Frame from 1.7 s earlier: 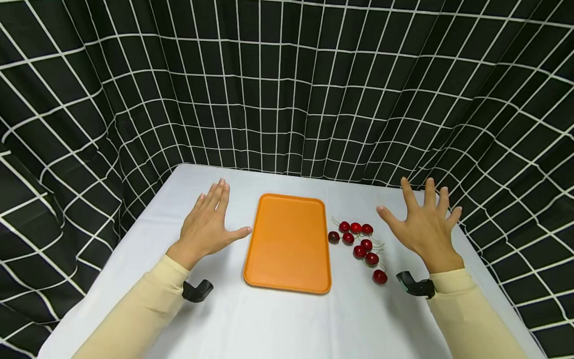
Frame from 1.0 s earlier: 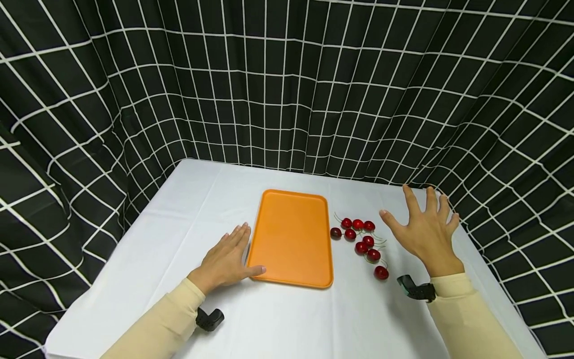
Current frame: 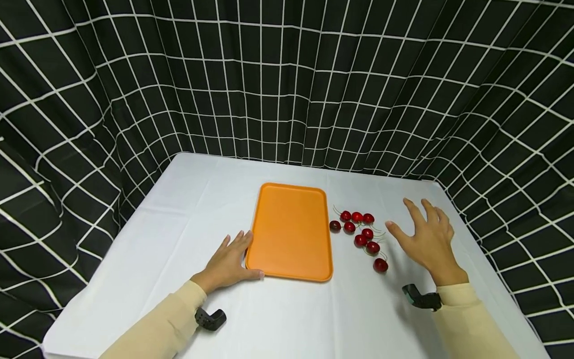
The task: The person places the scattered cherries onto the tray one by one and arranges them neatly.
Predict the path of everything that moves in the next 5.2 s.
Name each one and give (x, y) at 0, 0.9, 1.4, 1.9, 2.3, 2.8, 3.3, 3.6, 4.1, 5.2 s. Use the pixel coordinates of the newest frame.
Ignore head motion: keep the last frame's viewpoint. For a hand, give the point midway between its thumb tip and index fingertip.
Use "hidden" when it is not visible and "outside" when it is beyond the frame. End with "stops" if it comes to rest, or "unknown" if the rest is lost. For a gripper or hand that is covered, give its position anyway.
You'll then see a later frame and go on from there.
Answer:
red cherry with stem: (380, 265) (380, 265) (382, 266) (378, 259) (379, 250) (344, 196) (303, 180) (287, 182) (275, 188) (268, 186)
right hand: (402, 211) (395, 250) (392, 259) (391, 264) (392, 252) (359, 202) (318, 187) (300, 187) (291, 190) (283, 189)

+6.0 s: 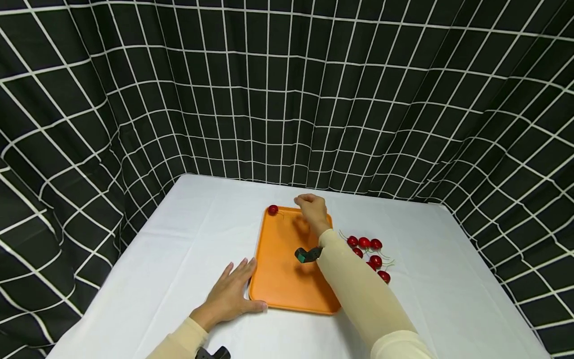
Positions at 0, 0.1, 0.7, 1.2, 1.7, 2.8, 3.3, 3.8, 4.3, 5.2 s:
red cherry with stem: (384, 277) (384, 277) (384, 277) (384, 277) (384, 277) (386, 267) (347, 233) (305, 212) (281, 214) (270, 219)
right hand: (302, 199) (307, 196) (399, 217) (411, 246) (396, 262) (398, 266) (363, 233) (319, 213) (294, 214) (283, 220)

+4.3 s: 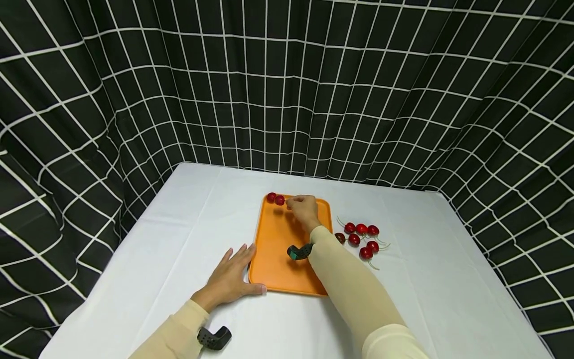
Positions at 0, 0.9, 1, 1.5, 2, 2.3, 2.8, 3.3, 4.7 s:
red cherry with stem: (280, 200) (269, 206) stops
right hand: (292, 201) (282, 207) (281, 207) (281, 207) (281, 208) (281, 208) (293, 203) (354, 200) (392, 246)

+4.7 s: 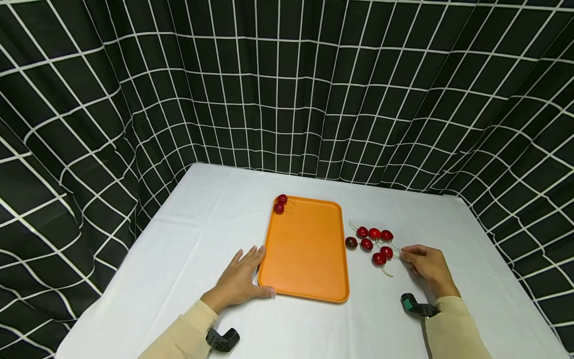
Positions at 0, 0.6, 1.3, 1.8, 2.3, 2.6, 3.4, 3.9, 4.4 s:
red cherry with stem: (387, 253) (389, 245) (351, 217) (307, 212) (284, 214) (279, 217) stops
right hand: (407, 252) (412, 245) (374, 216) (329, 209) (304, 211) (298, 213) (296, 214) (314, 207) (389, 207)

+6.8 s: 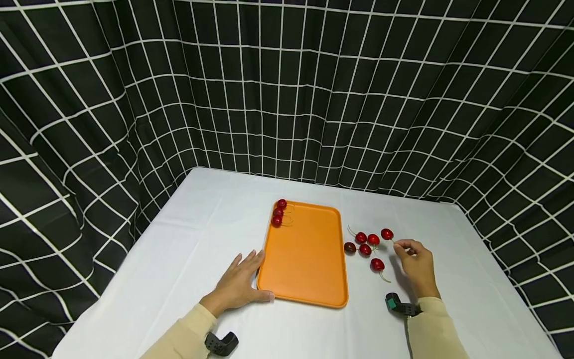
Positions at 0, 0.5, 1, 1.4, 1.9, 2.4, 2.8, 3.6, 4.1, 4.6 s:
red cherry with stem: (387, 234) (348, 214) (304, 212) (284, 224) (276, 231) stops
right hand: (401, 245) (364, 223) (321, 218) (300, 227) (292, 233) (291, 231) (291, 229) (335, 213) (381, 230) (396, 261)

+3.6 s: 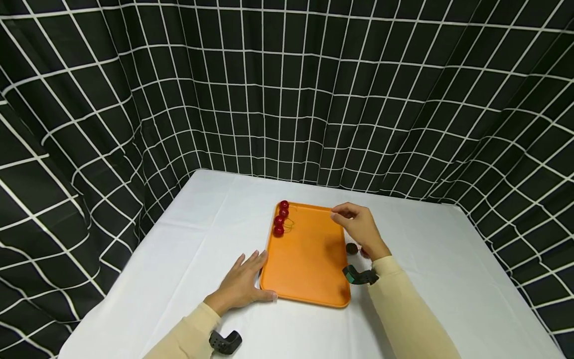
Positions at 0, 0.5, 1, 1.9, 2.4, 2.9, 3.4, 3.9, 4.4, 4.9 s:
red cherry with stem: (379, 265) (379, 265) (379, 265) (377, 267) (368, 252) (339, 229) (307, 221) (285, 229) (277, 239) (275, 240)
right hand: (337, 213) (383, 230) (397, 261) (392, 275) (384, 260) (354, 235) (323, 226) (298, 233) (291, 242) (289, 243)

